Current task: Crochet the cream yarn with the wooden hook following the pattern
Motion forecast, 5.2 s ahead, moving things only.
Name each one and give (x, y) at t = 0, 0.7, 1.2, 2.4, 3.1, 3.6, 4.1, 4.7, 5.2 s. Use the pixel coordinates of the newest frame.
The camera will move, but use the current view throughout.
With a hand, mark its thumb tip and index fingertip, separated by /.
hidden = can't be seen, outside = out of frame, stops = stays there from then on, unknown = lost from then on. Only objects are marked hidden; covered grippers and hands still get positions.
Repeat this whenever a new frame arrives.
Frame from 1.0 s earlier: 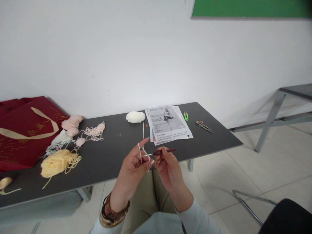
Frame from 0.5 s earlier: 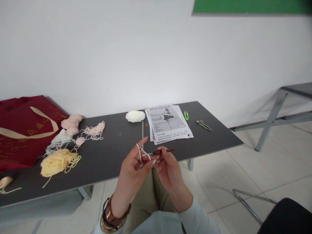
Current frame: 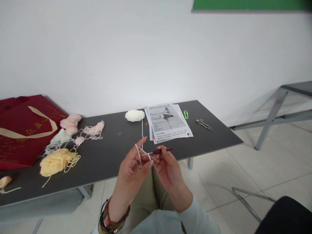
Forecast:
wooden-handled crochet hook: (159, 151) (159, 151) (159, 151) (159, 151) (159, 151) (160, 150) (161, 150) (158, 165) (163, 154)
left hand: (151, 160)/(145, 139) (150, 160)/(144, 139) (149, 160)/(143, 139) (149, 159)/(143, 138) (150, 156)/(148, 143) (150, 158)/(142, 136) (151, 156)/(143, 135) (148, 154)/(147, 139) (145, 158)/(148, 136)
right hand: (163, 148)/(159, 149) (163, 147)/(159, 148) (163, 147)/(159, 149) (163, 147)/(159, 149) (164, 147)/(159, 149) (164, 147)/(160, 148) (164, 146)/(160, 147) (154, 164)/(152, 158) (165, 152)/(161, 151)

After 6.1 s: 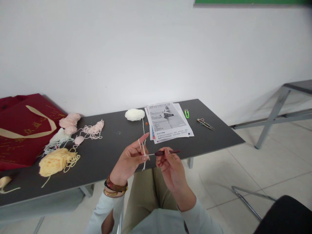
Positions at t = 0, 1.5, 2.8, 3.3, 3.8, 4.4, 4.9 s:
left hand: (149, 157)/(149, 135) (151, 155)/(146, 135) (142, 161)/(153, 141) (143, 157)/(150, 139) (149, 158)/(148, 137) (150, 159)/(146, 134) (151, 159)/(148, 137)

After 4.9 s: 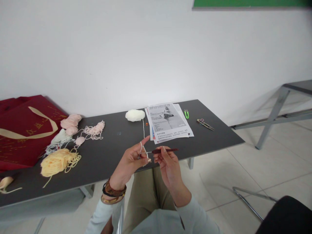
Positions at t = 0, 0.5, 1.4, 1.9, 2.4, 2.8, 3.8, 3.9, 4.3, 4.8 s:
wooden-handled crochet hook: (160, 151) (160, 167) (162, 152) (161, 151) (160, 151) (160, 150) (163, 153) (163, 153) (162, 153) (160, 152)
left hand: (151, 159)/(148, 137) (148, 156)/(147, 138) (140, 161)/(150, 142) (149, 159)/(147, 136) (151, 159)/(146, 135) (150, 158)/(147, 137) (142, 160)/(152, 140) (142, 161)/(152, 141) (139, 164)/(153, 143) (146, 157)/(148, 140)
right hand: (163, 148)/(159, 149) (157, 164)/(152, 158) (169, 150)/(166, 150) (164, 149)/(161, 149) (163, 148)/(159, 149) (163, 148)/(158, 148) (168, 151)/(164, 151) (169, 151)/(165, 151) (168, 151)/(165, 152) (166, 148)/(162, 149)

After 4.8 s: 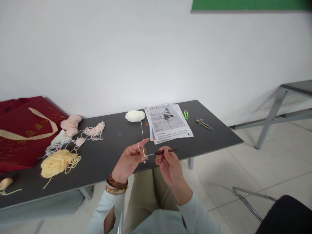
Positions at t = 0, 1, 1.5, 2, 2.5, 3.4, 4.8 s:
wooden-handled crochet hook: (160, 152) (161, 150) (159, 151) (158, 166) (164, 153) (161, 150) (160, 151)
cream yarn strand with crochet chain: (145, 157) (149, 156) (149, 156) (149, 152) (144, 156) (149, 154) (149, 156)
left hand: (146, 157)/(149, 140) (152, 161)/(150, 137) (153, 161)/(149, 136) (151, 156)/(143, 136) (144, 161)/(154, 141) (151, 158)/(150, 136) (153, 159)/(153, 142)
right hand: (166, 148)/(162, 149) (163, 147)/(160, 147) (163, 147)/(159, 148) (156, 162)/(152, 155) (167, 152)/(164, 151) (164, 148)/(160, 148) (163, 148)/(159, 148)

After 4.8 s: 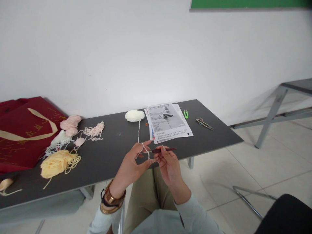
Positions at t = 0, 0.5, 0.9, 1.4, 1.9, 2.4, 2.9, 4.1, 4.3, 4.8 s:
wooden-handled crochet hook: (159, 150) (159, 151) (156, 166) (160, 154) (163, 153) (160, 153) (160, 151) (157, 166) (160, 155) (165, 152)
cream yarn strand with crochet chain: (149, 155) (148, 156) (146, 154) (143, 156) (143, 157) (147, 157) (146, 157) (147, 156) (146, 157) (144, 157)
left hand: (153, 159)/(152, 142) (152, 155)/(147, 137) (149, 152)/(142, 136) (147, 158)/(150, 139) (144, 158)/(150, 140) (150, 159)/(150, 138) (150, 156)/(147, 136) (151, 155)/(148, 138) (149, 157)/(151, 139) (146, 159)/(151, 139)
right hand: (163, 148)/(159, 148) (162, 148)/(158, 148) (154, 164)/(149, 157) (163, 154)/(159, 152) (167, 151)/(165, 151) (164, 150)/(161, 151) (163, 149)/(160, 149) (154, 167)/(149, 161) (161, 156)/(158, 153) (169, 151)/(166, 151)

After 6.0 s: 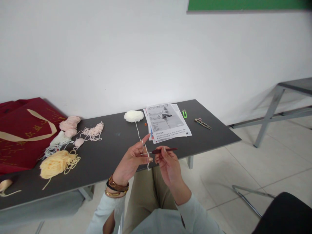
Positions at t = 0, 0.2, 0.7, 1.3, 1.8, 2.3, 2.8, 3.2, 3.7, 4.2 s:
wooden-handled crochet hook: (159, 151) (160, 150) (160, 150) (157, 167) (162, 155) (163, 153) (161, 152) stops
cream yarn strand with crochet chain: (148, 157) (148, 157) (148, 157) (148, 154) (143, 158) (142, 159) (146, 158) (149, 158) stops
left hand: (152, 159)/(150, 135) (153, 159)/(150, 135) (152, 157)/(150, 136) (150, 154)/(145, 136) (144, 160)/(153, 141) (142, 160)/(153, 142) (149, 158)/(152, 141) (153, 156)/(151, 138) (152, 158)/(149, 136) (154, 157)/(151, 137)
right hand: (163, 148)/(159, 149) (163, 148)/(159, 148) (163, 148)/(159, 148) (155, 164)/(150, 156) (164, 155)/(160, 153) (168, 151)/(165, 151) (166, 149)/(163, 150) (163, 149)/(160, 150) stops

